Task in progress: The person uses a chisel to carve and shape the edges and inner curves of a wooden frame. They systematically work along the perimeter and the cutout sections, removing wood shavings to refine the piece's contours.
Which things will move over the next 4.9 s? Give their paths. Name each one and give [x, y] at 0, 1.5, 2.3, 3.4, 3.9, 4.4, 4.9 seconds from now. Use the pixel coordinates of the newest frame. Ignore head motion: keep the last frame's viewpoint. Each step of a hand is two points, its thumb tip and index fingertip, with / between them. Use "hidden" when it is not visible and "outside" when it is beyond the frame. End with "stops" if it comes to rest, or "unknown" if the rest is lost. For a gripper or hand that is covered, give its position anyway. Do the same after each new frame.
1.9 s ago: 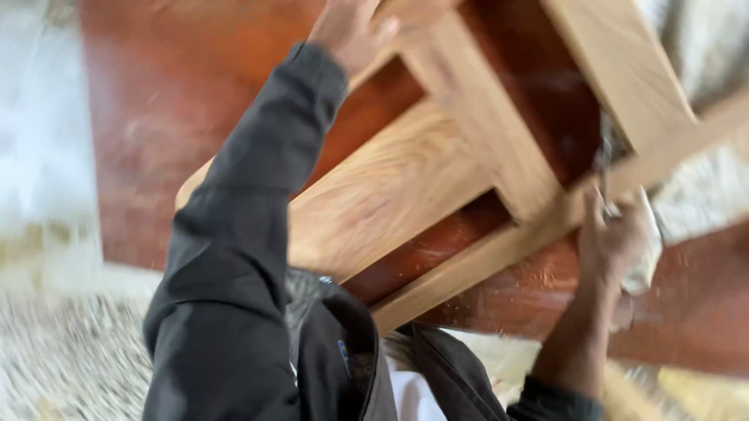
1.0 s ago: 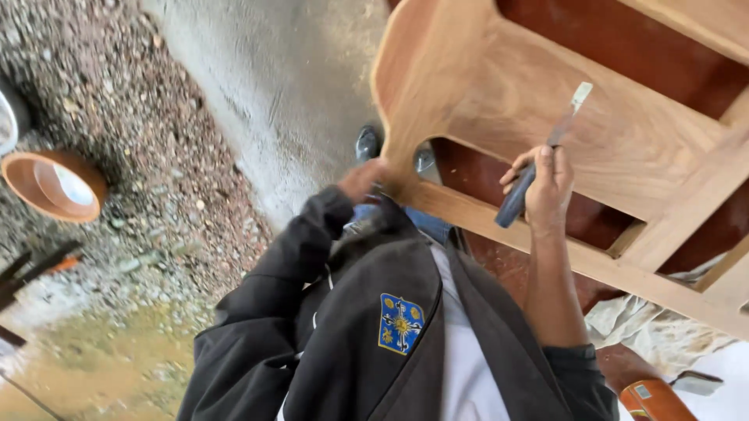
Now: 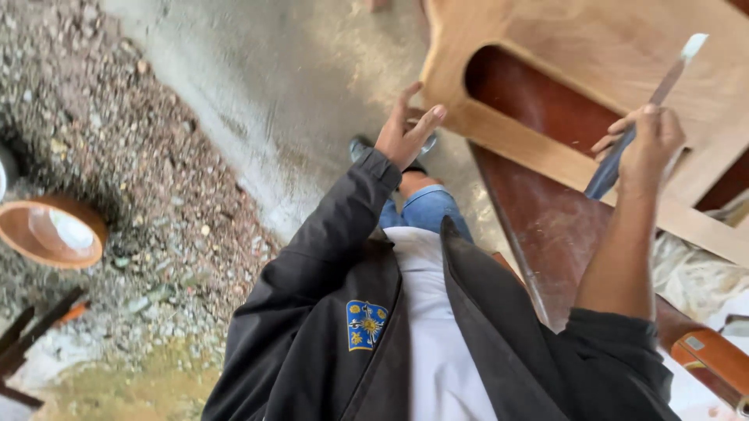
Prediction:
chisel with dark blue handle: [646, 115] [450, 122] [629, 159] [608, 167] [620, 161] [620, 154] [634, 149]
left hand: [438, 110]/[416, 84] [457, 121]/[467, 106] outside outside outside outside outside
right hand: [650, 108]/[631, 122] [464, 154]/[463, 112] [648, 138]/[630, 135] [631, 142]/[615, 144] [638, 137]/[616, 143] [633, 137]/[617, 136] [647, 135]/[632, 132]

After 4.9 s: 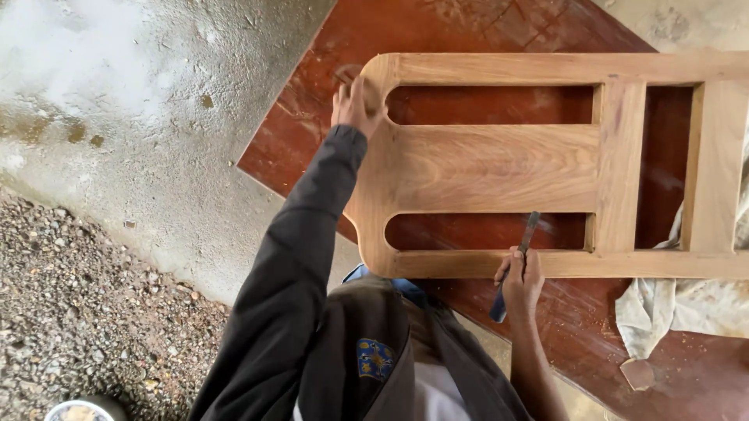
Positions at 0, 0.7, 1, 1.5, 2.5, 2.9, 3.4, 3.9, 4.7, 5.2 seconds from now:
chisel with dark blue handle: [517, 264] [527, 261] [526, 260] [584, 225] [634, 250] [620, 256] [549, 249] [458, 213] [454, 217] [447, 211]
left hand: [383, 113]/[361, 79] [383, 105]/[388, 72] [443, 146]/[437, 120] [508, 148]/[504, 119] [387, 230]/[367, 195] [389, 219]/[367, 194] [473, 263]/[454, 238] [388, 203]/[366, 181] [406, 208]/[402, 206] [403, 209]/[399, 205]
right hand: [519, 253]/[509, 252] [531, 250]/[520, 252] [530, 250]/[519, 250] [581, 216]/[572, 212] [635, 240]/[623, 238] [618, 249]/[608, 252] [541, 242]/[531, 238] [436, 216]/[449, 218] [419, 222]/[447, 229] [412, 220]/[436, 220]

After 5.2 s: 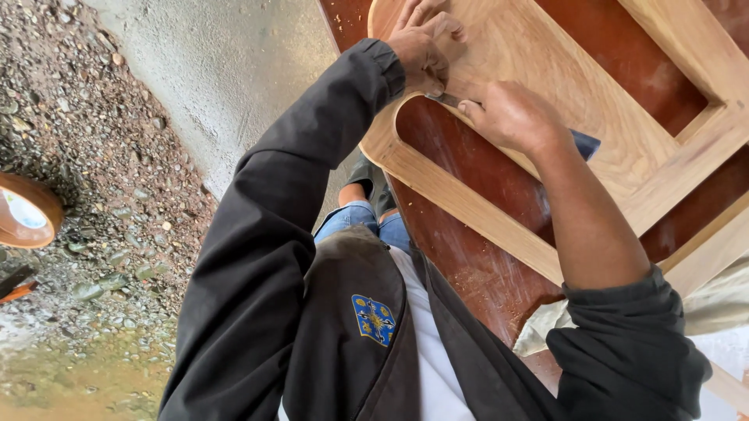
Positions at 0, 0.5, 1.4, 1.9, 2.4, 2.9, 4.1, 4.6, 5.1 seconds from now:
chisel with dark blue handle: [511, 120] [501, 110] [496, 90] [500, 93] [492, 138] [500, 127] [495, 92] [494, 105] [487, 150]
left hand: [446, 92]/[446, 84] [431, 91]/[420, 80] [422, 91]/[413, 84] [404, 76]/[401, 79] [444, 104]/[442, 109] [441, 96]/[446, 104] [421, 95]/[429, 102] [425, 108]/[440, 112] [447, 104]/[453, 110]
right hand: [464, 105]/[489, 124] [452, 102]/[472, 118] [447, 92]/[478, 101] [456, 104]/[461, 100] [464, 124]/[474, 134] [464, 110]/[473, 124] [457, 95]/[468, 105] [454, 106]/[465, 116] [460, 127]/[466, 143]

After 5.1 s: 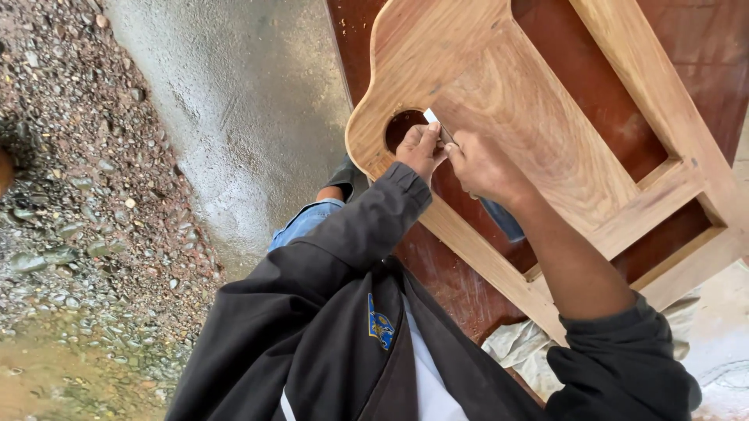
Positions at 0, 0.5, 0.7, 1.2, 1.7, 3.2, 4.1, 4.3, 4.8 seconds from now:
chisel with dark blue handle: [472, 173] [478, 160] [477, 156] [468, 139] [469, 131] [478, 149] [466, 119] stops
left hand: [439, 123]/[444, 130] [434, 121]/[440, 129] [431, 120]/[437, 127] [421, 115]/[427, 122] [423, 114]/[428, 121] [429, 121]/[430, 125] [410, 112]/[418, 117] [407, 111]/[419, 116] [404, 111]/[418, 118]
right hand: [450, 147]/[454, 164] [455, 136]/[462, 153] [454, 133]/[465, 149] [447, 130]/[453, 140] [446, 128]/[454, 137] [443, 132]/[457, 142] [433, 113]/[444, 119] stops

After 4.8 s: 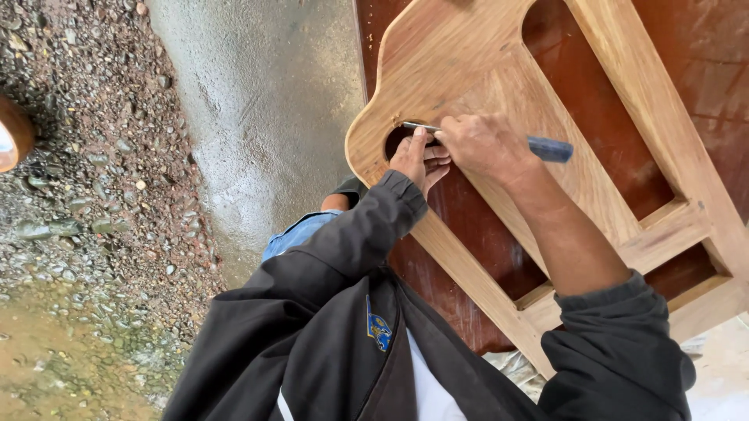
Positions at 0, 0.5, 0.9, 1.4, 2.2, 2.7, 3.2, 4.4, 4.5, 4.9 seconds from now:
chisel with dark blue handle: [483, 138] [480, 135] [477, 123] [490, 145] [481, 110] [475, 118] [511, 227] [537, 270] [547, 284] [566, 344]
left hand: [421, 128]/[434, 137] [414, 123]/[433, 136] [409, 124]/[434, 136] [419, 120]/[434, 138] [406, 123]/[434, 137] [428, 157]/[445, 168] [402, 136]/[387, 112] [433, 188]/[419, 132] [451, 230]/[447, 180] [524, 292]/[537, 250]
right hand: [447, 133]/[456, 137] [439, 132]/[455, 135] [433, 127]/[448, 126] [442, 129]/[460, 142] [424, 118]/[445, 129] [426, 142]/[443, 145] [498, 209]/[495, 220] [535, 260]/[528, 267] [545, 276]/[537, 275] [561, 335]/[561, 329]

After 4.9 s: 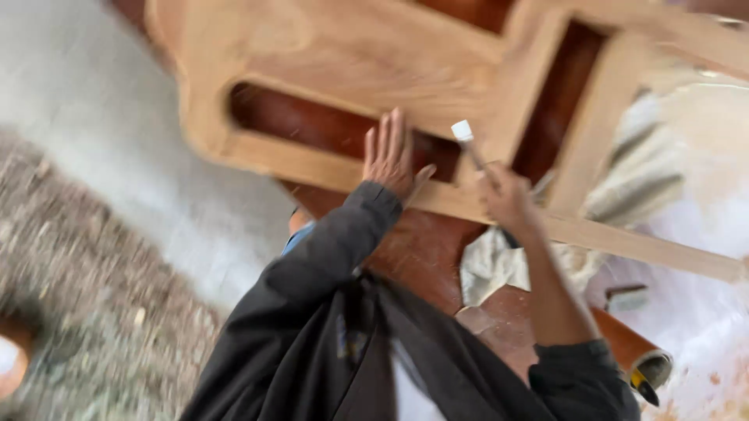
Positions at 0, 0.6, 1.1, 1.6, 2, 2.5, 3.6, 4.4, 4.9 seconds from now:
chisel with dark blue handle: [489, 185] [494, 189] [495, 181] [501, 174] [508, 167] [505, 151] [515, 145] [486, 136] [437, 123]
left hand: [432, 169]/[408, 123] [433, 217]/[442, 185] [452, 165]/[405, 126] [446, 161]/[424, 129] [481, 193]/[460, 154] [482, 181]/[454, 144] [489, 182]/[460, 143] [465, 166]/[425, 133] [357, 112]/[311, 99]
right hand: [478, 180]/[478, 176] [485, 185]/[485, 175] [490, 177]/[487, 168] [494, 170]/[488, 155] [497, 168]/[495, 155] [489, 154]/[480, 141] [498, 149]/[487, 137] [470, 139]/[459, 129] [427, 128]/[412, 107]

